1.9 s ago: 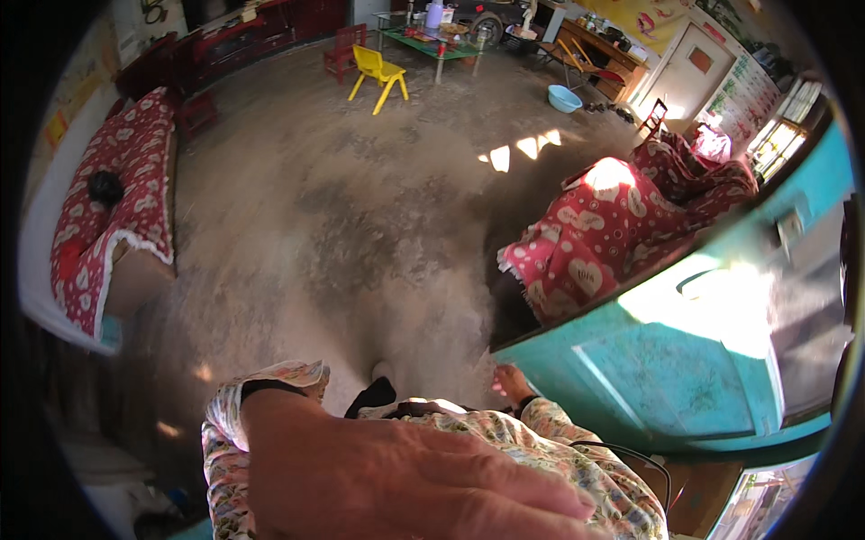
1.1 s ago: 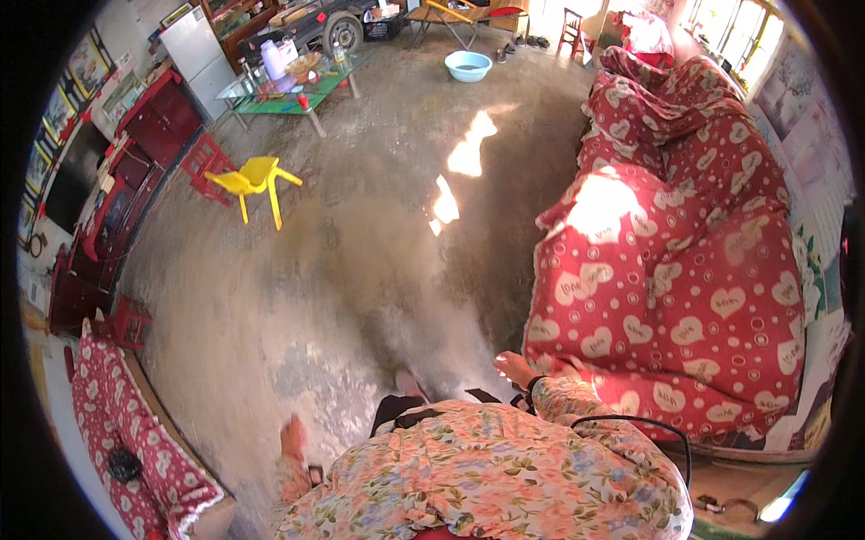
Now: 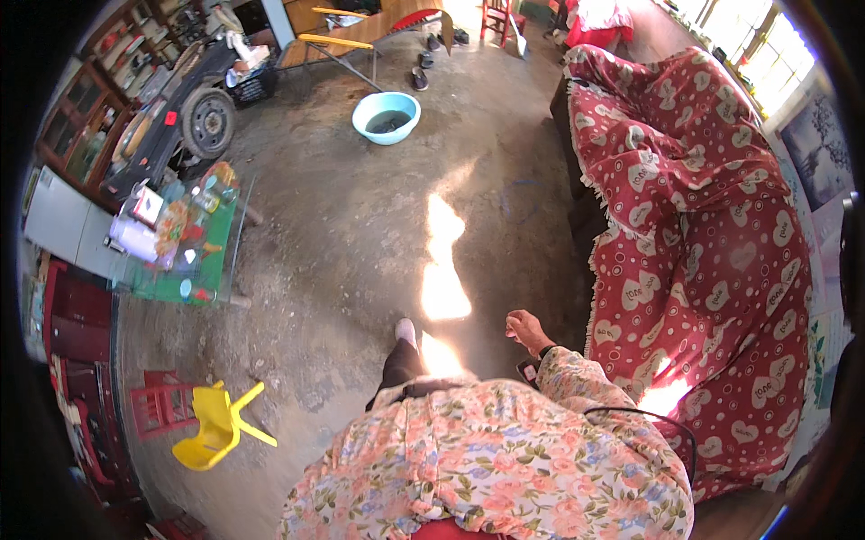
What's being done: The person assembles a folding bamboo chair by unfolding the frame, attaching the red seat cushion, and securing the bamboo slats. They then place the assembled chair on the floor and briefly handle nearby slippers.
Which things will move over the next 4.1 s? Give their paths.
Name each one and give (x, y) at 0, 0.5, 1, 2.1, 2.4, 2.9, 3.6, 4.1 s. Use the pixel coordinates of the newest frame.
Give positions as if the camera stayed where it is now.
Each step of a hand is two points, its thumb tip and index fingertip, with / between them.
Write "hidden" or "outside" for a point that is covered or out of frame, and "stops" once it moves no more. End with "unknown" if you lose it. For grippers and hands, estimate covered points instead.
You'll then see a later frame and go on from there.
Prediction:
left hand: (318, 443)/(323, 451) (361, 156)/(361, 157) (350, 161)/(346, 169) (429, 18)/(425, 24) (439, 4)/(432, 2) (463, 25)/(460, 30) (454, 45)/(450, 51) (427, 70)/(420, 74)
right hand: (511, 322)/(508, 328) (523, 303)/(526, 310) (535, 113)/(535, 118) (512, 35)/(514, 40) (515, 41)/(516, 46) (515, 35)/(516, 40) (513, 37)/(513, 40) (475, 52)/(474, 57)

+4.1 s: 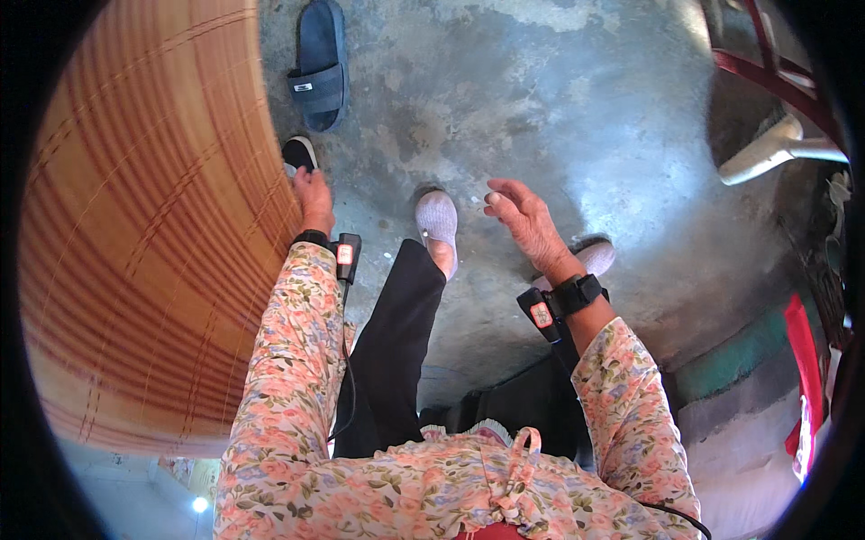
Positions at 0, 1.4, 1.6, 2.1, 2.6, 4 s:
white broom: (784, 146) (784, 146) (784, 146) (784, 146) (784, 146) (823, 252)
black slip-on shoe with white insole: (299, 157) outside stops
left hand: (318, 171)/(306, 169) (594, 33)/(582, 15) (602, 175)/(595, 146) (792, 443)/(815, 395) unknown
right hand: (497, 200)/(495, 189) (564, 265)/(558, 246) (589, 322)/(585, 301) (637, 432)/(632, 410) (776, 461)/(776, 423) unknown

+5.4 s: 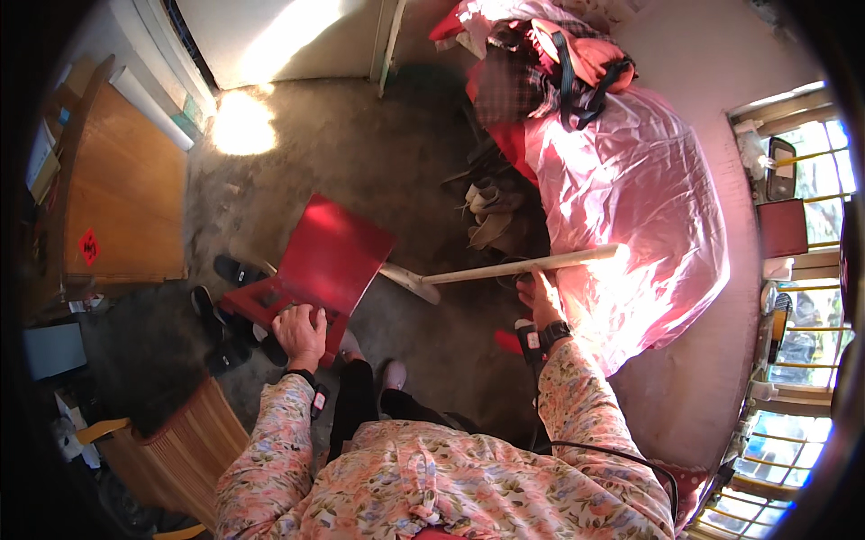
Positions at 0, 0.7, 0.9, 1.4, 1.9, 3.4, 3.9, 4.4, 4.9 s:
small red wooden chair: (318, 270) (320, 281) (317, 275) (322, 213) (333, 177) (321, 199) stops
white broom: (500, 270) (495, 276) (492, 277) (490, 281) (487, 284) hidden hidden hidden hidden
left hand: (321, 311)/(310, 309) (284, 323)/(279, 319) (292, 313)/(293, 308) (289, 220)/(289, 220) (316, 188)/(316, 191) (383, 504)/(392, 503) outside outside outside
right hand: (534, 268)/(533, 270) (526, 260)/(524, 267) (522, 262)/(520, 267) (515, 265)/(512, 269) (514, 274)/(513, 272) (339, 302)/(340, 297) (234, 470)/(232, 462) outside/(218, 535) (254, 538)/(247, 531)

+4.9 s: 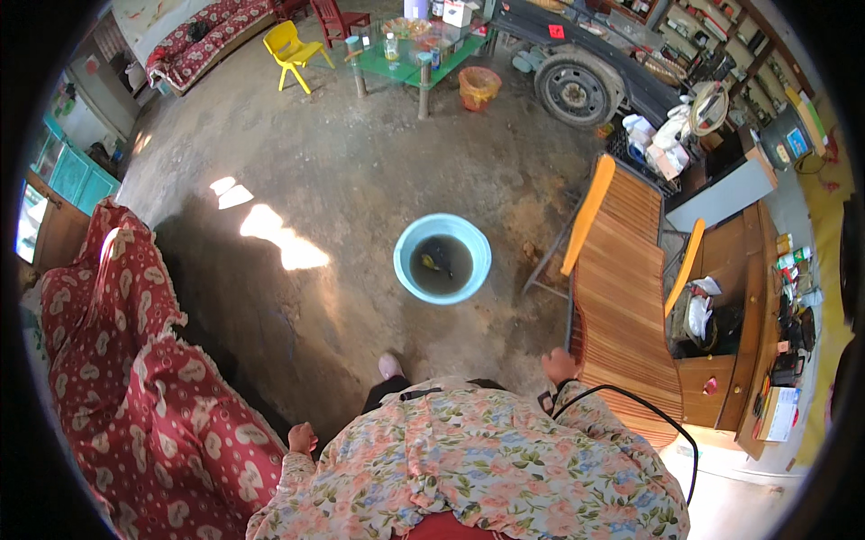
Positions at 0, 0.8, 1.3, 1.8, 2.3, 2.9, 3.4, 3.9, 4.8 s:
folding lounge chair with yellow armrests: (624, 283) (624, 283) (624, 283) (624, 283) (624, 283) (624, 283) (616, 256) (618, 255) (624, 240)
striped bamboo mat: (624, 324) (624, 324) (624, 324) (624, 324) (624, 324) (624, 324) (624, 324) (624, 324) (599, 294)
left hand: (307, 421)/(310, 426) (232, 284)/(233, 290) (270, 146)/(270, 149) (374, 87)/(372, 92) (446, 75)/(441, 77) (546, 78)/(543, 78) (623, 124)/(622, 125) (662, 167)/(659, 171) (654, 260)/(649, 263)
right hand: (542, 358)/(550, 357) (416, 217)/(420, 224) (417, 204)/(418, 214) (454, 190)/(448, 196) (500, 181)/(502, 187) (573, 203)/(562, 207) (602, 189)/(590, 197) (590, 181)/(576, 191) (592, 181)/(579, 184)

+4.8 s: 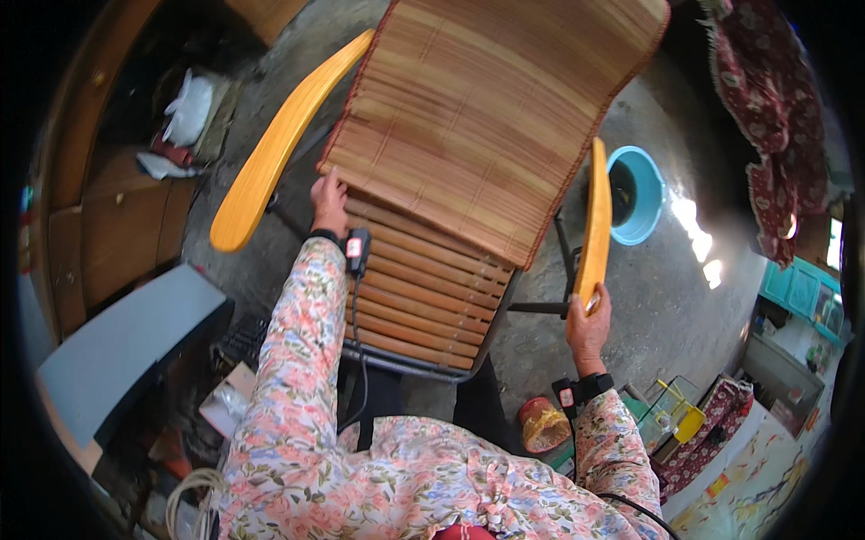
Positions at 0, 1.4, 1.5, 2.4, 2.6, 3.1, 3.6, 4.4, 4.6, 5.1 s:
folding lounge chair with yellow armrests: (439, 202) (454, 154) (454, 155) (457, 141) (459, 146) (441, 160) (458, 155) (477, 112) (488, 84) (488, 84)
striped bamboo mat: (480, 115) (462, 129) (497, 43) stops
left hand: (335, 170)/(333, 173) (289, 343)/(294, 339) (239, 321)/(244, 318) (205, 179)/(223, 174) (206, 169)/(224, 164) (212, 201)/(233, 199) (566, 300)/(566, 253) (543, 298)/(555, 256) (552, 285)/(545, 247) (666, 204)/(654, 197)
right hand: (575, 298)/(601, 285) (572, 292)/(596, 282) (572, 292)/(596, 282) (601, 287)/(605, 281) (607, 277)/(611, 273) (575, 291)/(582, 287) (595, 361)/(592, 355) (649, 352)/(643, 351) (669, 334)/(664, 333) (688, 328)/(682, 331)

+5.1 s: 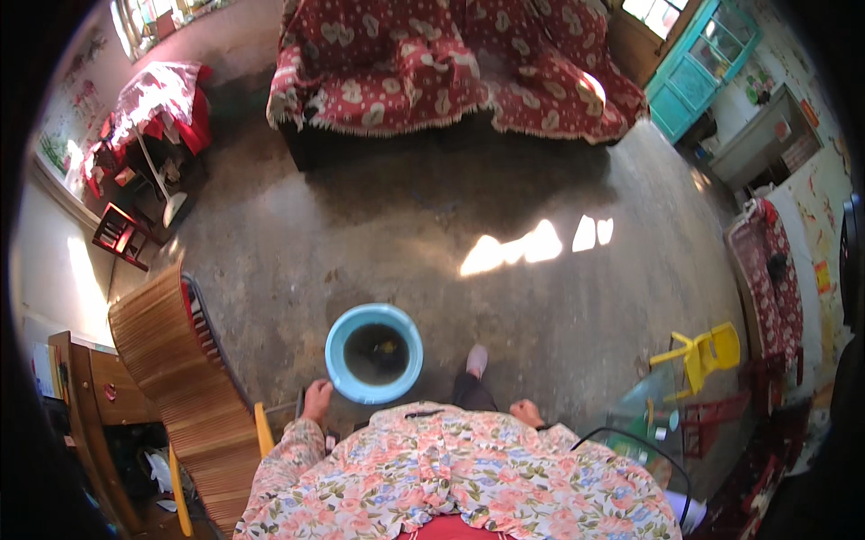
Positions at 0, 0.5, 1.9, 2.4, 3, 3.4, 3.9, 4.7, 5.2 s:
folding lounge chair with yellow armrests: (196, 412) (196, 412) (196, 412) (196, 412) (196, 412) (201, 406) (194, 398) (184, 325) (184, 307)
left hand: (328, 385)/(326, 384) (365, 364)/(364, 369) (263, 271)/(269, 275) (208, 276)/(217, 286) (194, 279)/(192, 297) (222, 312)/(224, 313) (215, 304)/(213, 307) (220, 234)/(218, 237) (217, 216)/(218, 221)
right hand: (511, 406)/(513, 408) (556, 287)/(556, 289) (345, 132)/(347, 135) (271, 138)/(275, 140) (217, 150)/(221, 153) (202, 149)/(206, 150) (198, 149)/(202, 151) (176, 154)/(179, 156) (171, 168)/(175, 170)

